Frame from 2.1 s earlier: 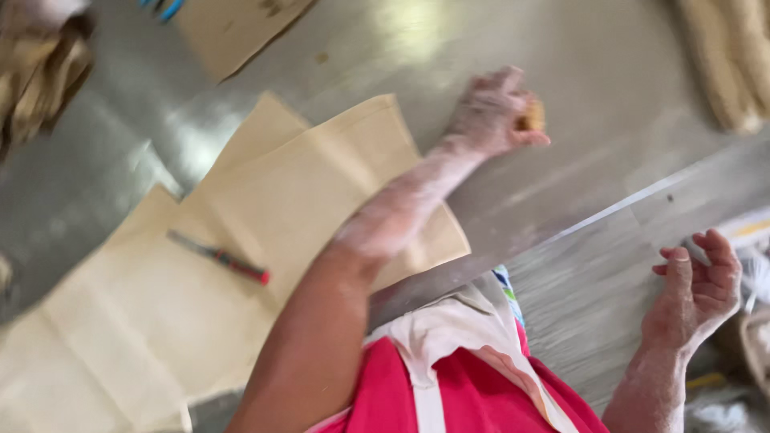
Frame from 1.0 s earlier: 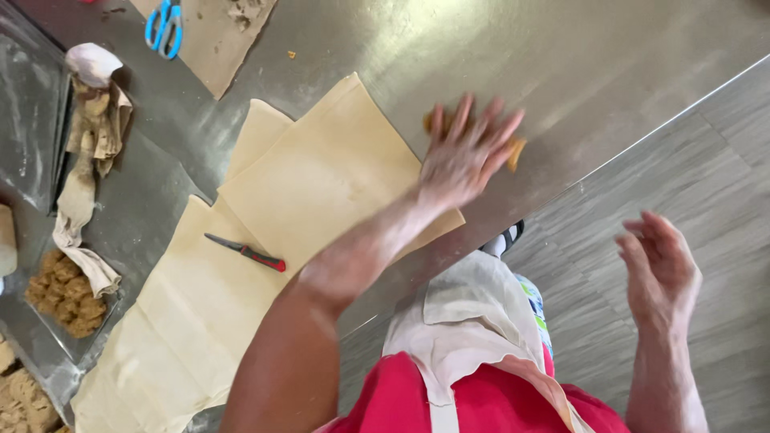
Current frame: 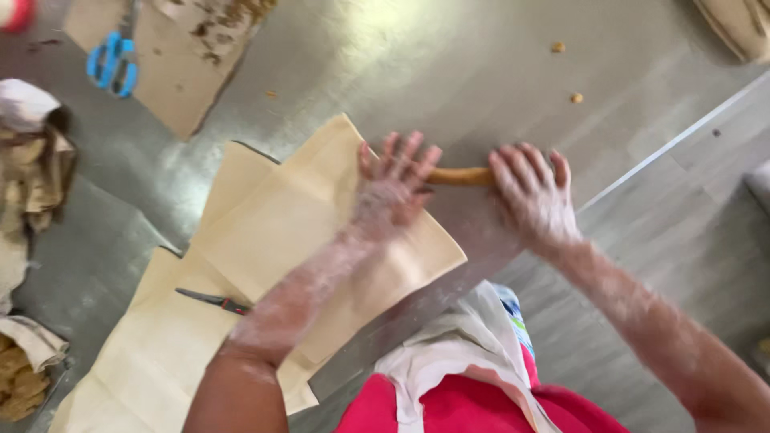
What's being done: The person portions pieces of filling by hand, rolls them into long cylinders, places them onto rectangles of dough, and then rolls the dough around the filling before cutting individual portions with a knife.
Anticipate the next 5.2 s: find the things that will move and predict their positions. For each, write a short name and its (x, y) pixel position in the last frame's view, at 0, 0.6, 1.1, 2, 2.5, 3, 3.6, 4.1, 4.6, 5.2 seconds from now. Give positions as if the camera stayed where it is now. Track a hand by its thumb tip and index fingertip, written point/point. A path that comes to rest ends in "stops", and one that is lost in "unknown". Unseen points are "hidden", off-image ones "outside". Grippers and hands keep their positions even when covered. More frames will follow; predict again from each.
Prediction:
brown filling piece: (463, 177) (506, 116) (484, 150) (390, 192) (389, 182) (397, 177) hidden hidden hidden hidden
pale dough sheet: (315, 235) (315, 235) (315, 235) (315, 235) (315, 235) (334, 230) (310, 255) (327, 239) (347, 222) (340, 222)
red and black knife: (221, 302) (221, 302) (221, 302) (221, 302) (221, 302) (221, 302) (221, 302) (221, 302) (221, 302) (253, 290)
filled dough roll: hidden hidden hidden hidden hidden hidden (367, 215) (381, 184) (396, 150) (408, 160)
left hand: (432, 196)/(437, 157) (471, 78)/(479, 57) (436, 157)/(446, 123) (342, 143)/(355, 134) (410, 240)/(436, 220) unknown
right hand: (498, 199)/(494, 159) (542, 122)/(551, 96) (535, 196)/(539, 163) (426, 251)/(443, 225) (440, 250)/(452, 238) (410, 200)/(433, 174) (383, 249)/(394, 226) unknown

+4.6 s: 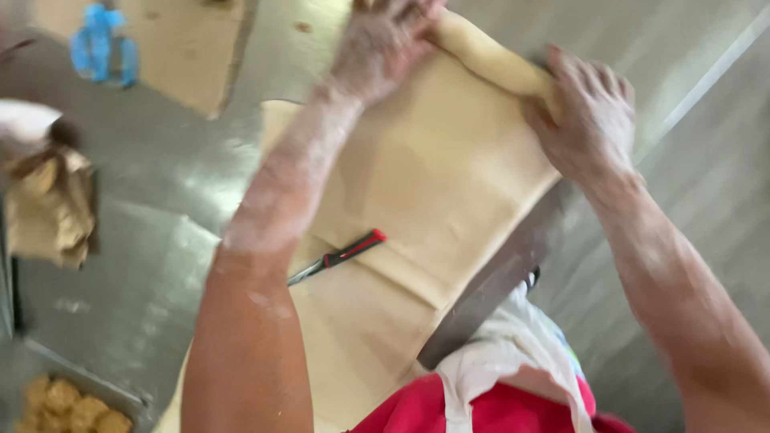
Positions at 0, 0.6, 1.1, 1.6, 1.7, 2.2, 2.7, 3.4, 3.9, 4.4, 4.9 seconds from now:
red and black knife: (331, 259) (343, 273) (360, 297) (355, 267) (399, 153) (434, 45) (687, 217) (370, 252) stops
filled dough roll: (487, 58) (504, 66) (504, 66) (504, 66) (504, 66) (504, 62) (509, 72) (520, 67) stops
stained brown paper: (174, 42) (174, 42) (174, 42) (174, 42) (174, 42) (174, 42) (174, 42) (174, 42) outside outside outside
blue-handled scissors: (101, 34) (101, 34) (101, 34) (101, 34) (101, 34) (101, 34) (101, 34) (101, 34) (101, 34) (96, 17) (73, 37)
left hand: (436, 45)/outside (347, 283)/(321, 270) (385, 245)/(372, 229) (421, 259)/(386, 238) (452, 166)/(416, 155) (481, 64)/(431, 64) (750, 262)/(688, 247) (327, 183)/(290, 188) (257, 27)/(179, 27) outside outside
right hand: (537, 111)/(561, 62) (579, 51)/outside (560, 43)/(549, 16) (506, 33)/outside (485, 40)/(454, 9) (473, 38)/(444, 13) (483, 49)/(450, 16) outside outside outside outside

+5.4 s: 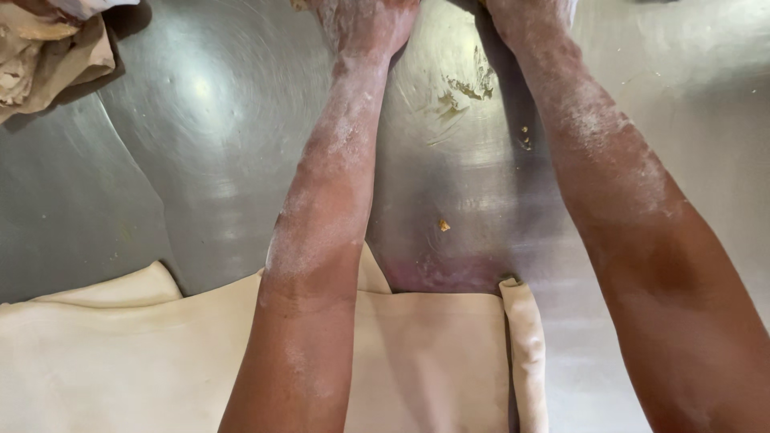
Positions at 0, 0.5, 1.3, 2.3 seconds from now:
filled dough roll: (529, 367) (529, 367) (689, 431) hidden
right hand: (467, 0)/outside (578, 223)/(569, 224) outside outside

